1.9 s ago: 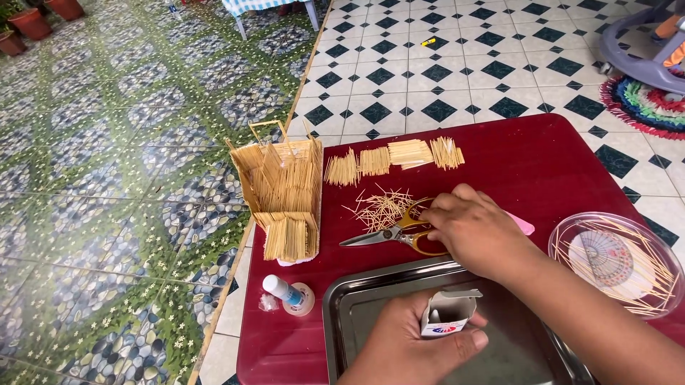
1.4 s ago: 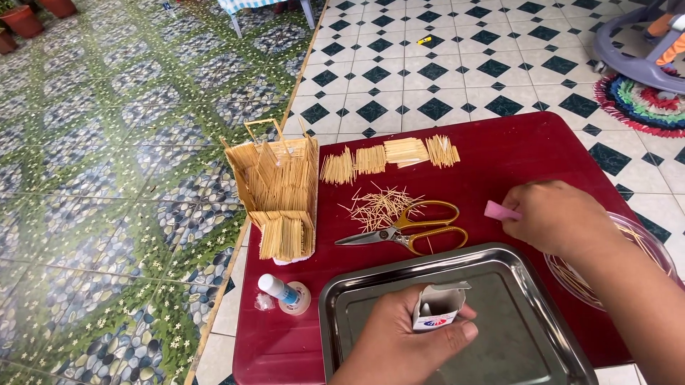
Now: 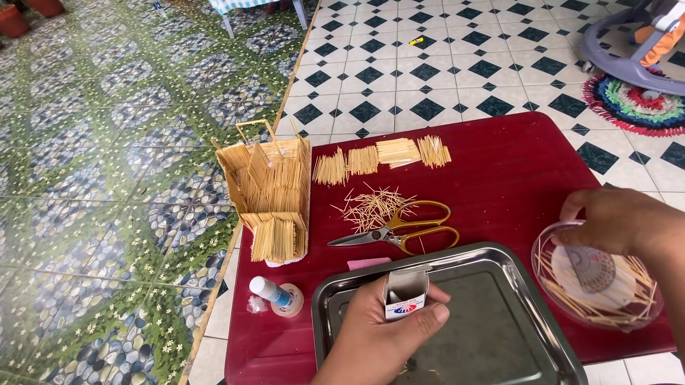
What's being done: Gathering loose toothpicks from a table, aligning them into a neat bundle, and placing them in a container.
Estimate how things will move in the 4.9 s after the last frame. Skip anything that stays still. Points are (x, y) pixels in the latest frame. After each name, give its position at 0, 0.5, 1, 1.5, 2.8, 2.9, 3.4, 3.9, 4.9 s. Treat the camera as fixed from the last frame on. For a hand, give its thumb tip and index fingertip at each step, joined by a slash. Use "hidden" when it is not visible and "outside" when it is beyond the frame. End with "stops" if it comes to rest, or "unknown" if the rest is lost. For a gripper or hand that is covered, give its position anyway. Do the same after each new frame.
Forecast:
small white 502 glue box: (406, 295) (398, 291) (384, 312) (391, 306) (408, 308) (408, 307) (429, 314) (422, 308) (414, 304)
steel tray: (447, 332) (447, 331) (463, 318) (530, 144) (523, 161) stops
round clear plastic toothpick container: (597, 275) (589, 299) stops
left hand: (447, 308)/(444, 301) (440, 302)/(438, 300) (443, 340)/(446, 334) (442, 321)/(441, 321) (448, 327)/(449, 319) (449, 327)/(451, 317) (465, 332)/(466, 324) (459, 327)/(458, 319) (454, 318)/(451, 313)
right hand: (553, 237)/(563, 227) (486, 258)/(498, 260) (518, 245)/(520, 264) (611, 183)/(619, 186) (589, 202)/(612, 217) (591, 207)/(621, 220) (495, 191)/(495, 186) (494, 193)/(492, 186) (518, 182)/(512, 176)

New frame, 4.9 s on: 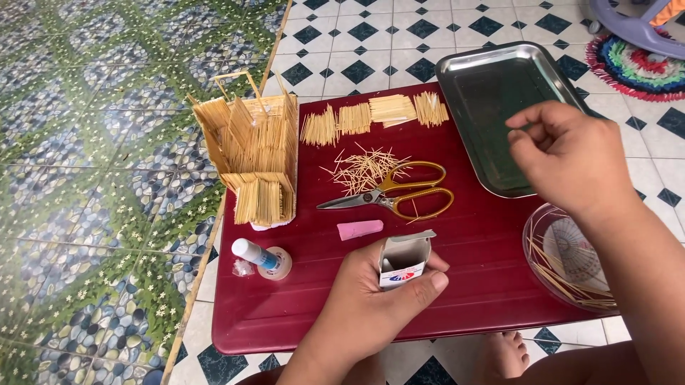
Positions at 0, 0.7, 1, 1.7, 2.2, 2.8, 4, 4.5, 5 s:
small white 502 glue box: (405, 262) (398, 258) (399, 259) (400, 259) (408, 261) (419, 266) (401, 258) stops
right hand: (519, 137)/(512, 132) (553, 146)/(541, 137) (543, 151)/(535, 155) (489, 189)/(514, 153) (508, 144)/(523, 122) (427, 194)/(421, 172) (411, 202)/(414, 199) (384, 186)/(374, 165) (452, 173)/(447, 158)

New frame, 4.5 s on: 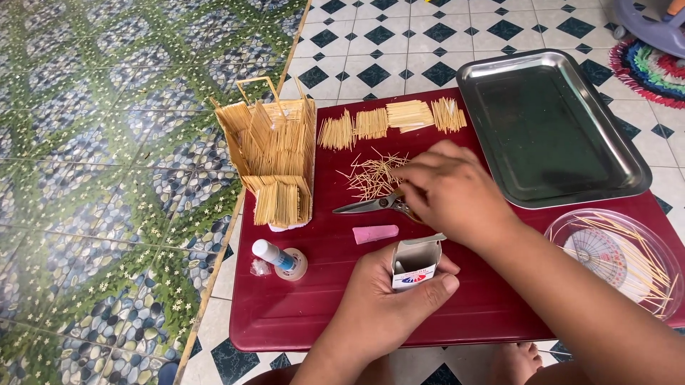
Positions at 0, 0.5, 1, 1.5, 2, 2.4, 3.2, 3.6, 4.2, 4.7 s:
yellow-handled scissors: (392, 201) (392, 201) (392, 201) (392, 201) (392, 201) (392, 201) (398, 200) (399, 198) (557, 104) (561, 120)
small white 502 glue box: (415, 264) (412, 264) (409, 262) (399, 254) (422, 276) (417, 268) (406, 260) stops
left hand: (455, 279)/(453, 271) (455, 278)/(452, 271) (454, 276)/(451, 270) (443, 266)/(443, 264) (459, 279)/(442, 270) (454, 273)/(437, 270) (447, 264)/(430, 268) stops
right hand: (400, 192)/(390, 171) (469, 181)/(465, 166) (474, 176)/(468, 163) (522, 144)/(512, 133) (494, 163)/(484, 151) (472, 185)/(463, 173) (442, 207)/(435, 187) (449, 200)/(437, 181) (574, 140)/(592, 151) (568, 150)/(593, 156)

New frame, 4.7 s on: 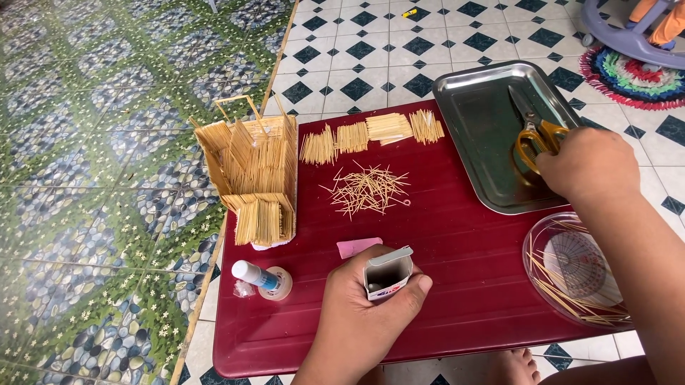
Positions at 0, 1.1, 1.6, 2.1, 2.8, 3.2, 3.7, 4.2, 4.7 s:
small white 502 glue box: (387, 274) (390, 275) (392, 275) (407, 280) (395, 275) (394, 273) (398, 270) (389, 262) (393, 262)
white plastic glue nozzle: hidden hidden hidden hidden hidden hidden hidden (488, 183) (556, 134)
left hand: (430, 279)/(416, 284) (431, 278)/(419, 281) (433, 281)/(421, 284) (428, 283)/(415, 275) (413, 286)/(393, 266) (411, 268)/(388, 260) (401, 273)/(388, 257) (397, 273)/(383, 258) (400, 274)/(387, 262)
right hand: (543, 156)/(568, 161) (536, 164)/(573, 174) (533, 163)/(566, 177) (452, 248)/(437, 253) (403, 303)/(417, 306) (401, 279)/(416, 301) (412, 274)/(427, 288) (536, 156)/(525, 162) (586, 107)/(596, 118)

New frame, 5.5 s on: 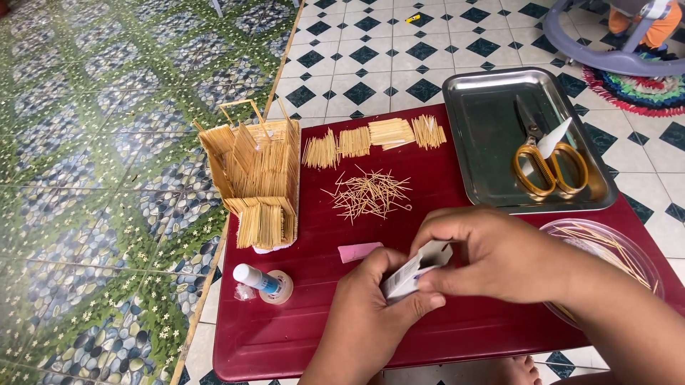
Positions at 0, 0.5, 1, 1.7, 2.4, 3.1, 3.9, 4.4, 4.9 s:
small white 502 glue box: (415, 272) (492, 121) (474, 116) (471, 110) stops
small pink block: (360, 251) (360, 251) (360, 251) (358, 252) (379, 263) (587, 168) (571, 169) stops
white and blue glue stick: (257, 279) (257, 279) (257, 279) (257, 279) (257, 279) (257, 279) (257, 279) (254, 277) (349, 274)
small clear tape roll: (276, 289) (276, 289) (276, 289) (276, 289) (276, 289) (276, 289) (276, 289) (276, 289) (365, 283)
left hand: (444, 299)/(417, 280) (419, 280)/(395, 247) (414, 281)/(400, 254) (347, 273)/(343, 251) (372, 276)/(373, 245) (395, 278)/(381, 239) (383, 266)/(379, 241) (270, 272)/(256, 273) (370, 279)/(360, 260)
right hand: (420, 288)/(414, 271) (489, 152)/(514, 99) (478, 161)/(479, 138) (488, 169)/(474, 143) (395, 280)/(383, 262) (573, 158)/(595, 166) (515, 207)/(532, 222) (456, 230)/(454, 239) (372, 314)/(373, 255)

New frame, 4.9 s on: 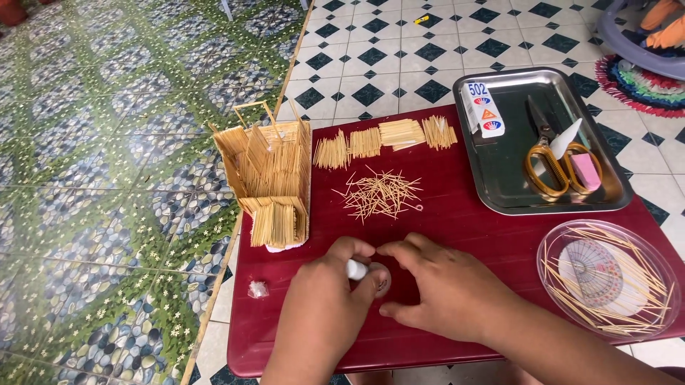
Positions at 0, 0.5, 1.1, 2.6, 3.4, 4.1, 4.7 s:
round clear plastic toothpick container: (607, 278) (607, 278) (607, 278) (607, 278) (607, 278) (607, 282) (499, 284)
white and blue glue stick: (361, 272) (347, 252) (354, 253) (521, 159) stops
small clear tape roll: (377, 280) (425, 261) (507, 191) stops
left hand: (382, 276)/(371, 258) (363, 246)/(341, 230) (373, 250)/(350, 233) (400, 259)/(387, 231) (352, 222)/(352, 208) (356, 234)/(362, 224) (377, 263)/(376, 255)
right hand: (383, 312)/(383, 254) (427, 287)/(422, 262) (502, 199)/(510, 184) (501, 176)/(524, 180) (562, 190)/(549, 183) (623, 227)/(637, 239) (535, 241)/(535, 256)

